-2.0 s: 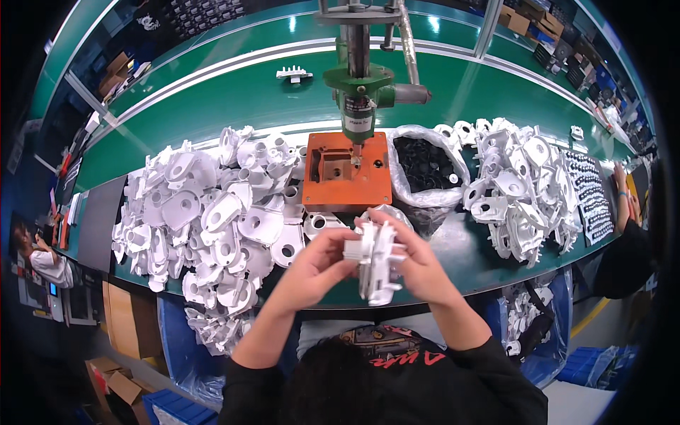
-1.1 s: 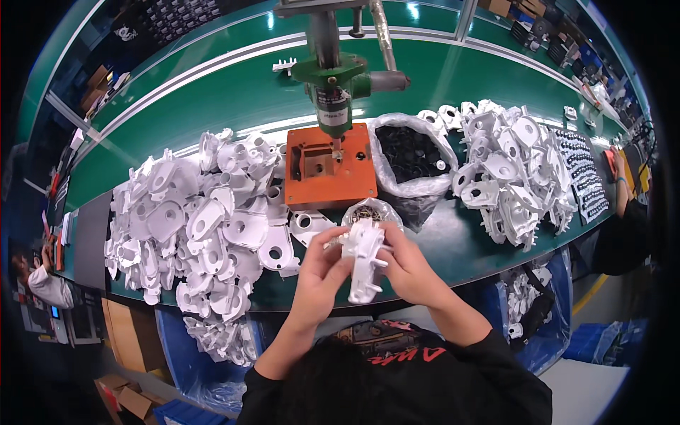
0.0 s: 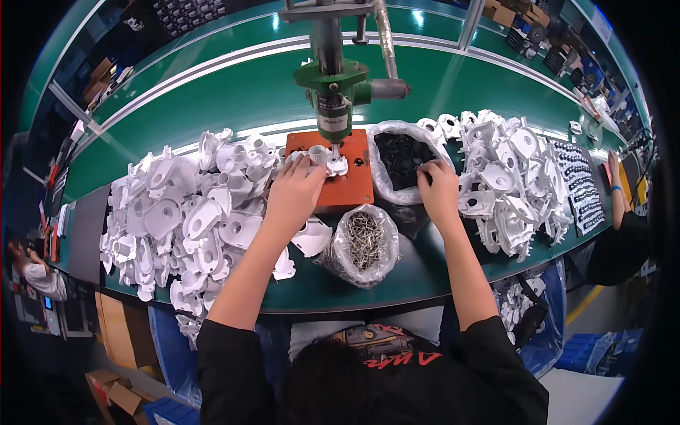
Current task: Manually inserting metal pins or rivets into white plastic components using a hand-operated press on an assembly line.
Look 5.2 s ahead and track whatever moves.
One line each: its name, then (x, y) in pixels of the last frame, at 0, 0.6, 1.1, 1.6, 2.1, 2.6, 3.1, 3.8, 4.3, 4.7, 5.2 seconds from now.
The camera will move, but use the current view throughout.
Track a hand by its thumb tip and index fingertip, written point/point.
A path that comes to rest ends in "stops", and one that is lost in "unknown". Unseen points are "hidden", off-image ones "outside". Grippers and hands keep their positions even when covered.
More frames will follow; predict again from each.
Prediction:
small metal pin: hidden hidden hidden hidden hidden hidden hidden hidden hidden (355, 220) (348, 157)
right hand: (420, 173)/(421, 169) (354, 157)/(354, 150) (341, 163)/(341, 157) (343, 164)/(344, 159) (341, 168)/(340, 160) (341, 169)/(339, 161) (359, 196)/(361, 191) (359, 222)/(359, 219) (359, 223)/(363, 220) (359, 221)/(363, 217) (355, 153)/(355, 157)

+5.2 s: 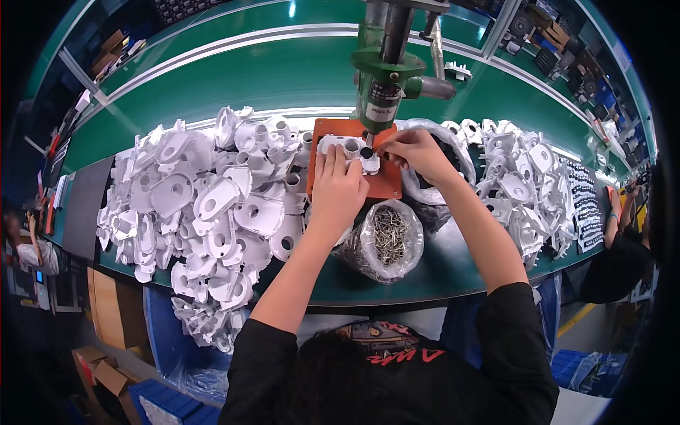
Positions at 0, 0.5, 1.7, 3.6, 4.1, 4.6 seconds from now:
metal press lever: (437, 42) (437, 42) (437, 42) (431, 40) (448, 42) (514, 72)
right hand: (384, 146)/(382, 151) (373, 144)/(374, 148) (367, 147)/(375, 144) outside outside unknown

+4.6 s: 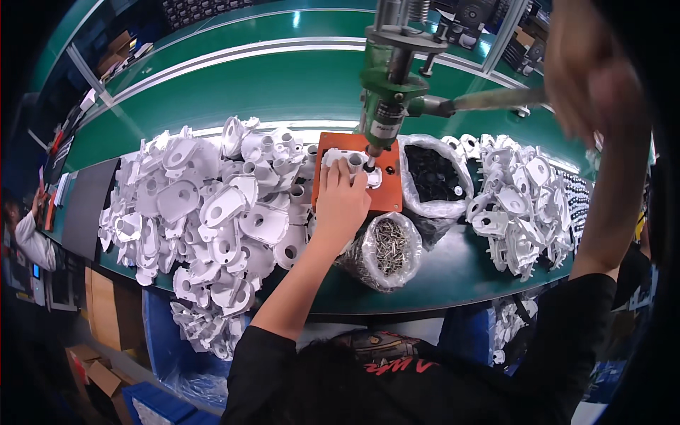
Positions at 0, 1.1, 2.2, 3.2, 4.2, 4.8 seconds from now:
white plastic housing assembly: (352, 165) (358, 165) (364, 168) (428, 73) stops
metal press lever: (505, 98) (448, 185) (435, 57) stops
white plastic cover with pegs: (452, 146) (452, 146) (452, 146) (447, 138) (423, 191) (363, 234)
left hand: (361, 190)/(358, 172) (355, 192)/(352, 178) (336, 171)/(337, 149) (299, 139)/(292, 129) (330, 232)/(306, 219) (315, 233)/(300, 221)

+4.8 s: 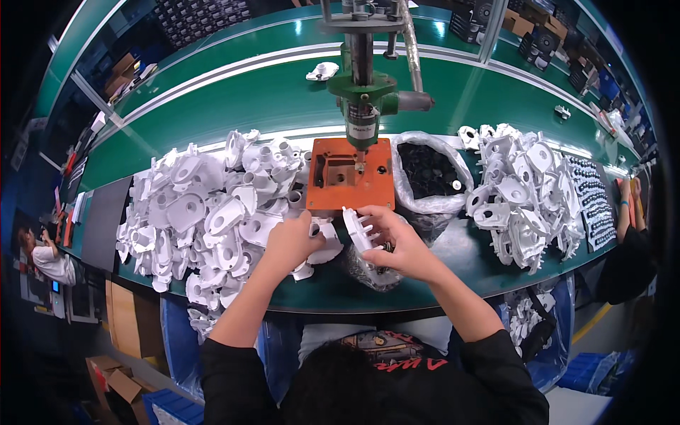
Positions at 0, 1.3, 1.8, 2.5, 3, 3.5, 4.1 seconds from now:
white plastic cover with pegs: (358, 234) (365, 241) (338, 213) (361, 175) stops
white plastic housing with tube: (324, 241) (334, 239) (323, 208) (347, 167) stops
left hand: (317, 235)/(303, 224) (336, 254)/(331, 221) (326, 229)/(314, 222) (350, 191)/(345, 179) (349, 186)/(345, 176) stops
right hand: (362, 256)/(359, 210) (352, 277)/(378, 204) (380, 224)/(386, 182) (419, 180)/(422, 176) (415, 179)/(422, 178) (417, 179)/(423, 176) (388, 165)/(386, 159)

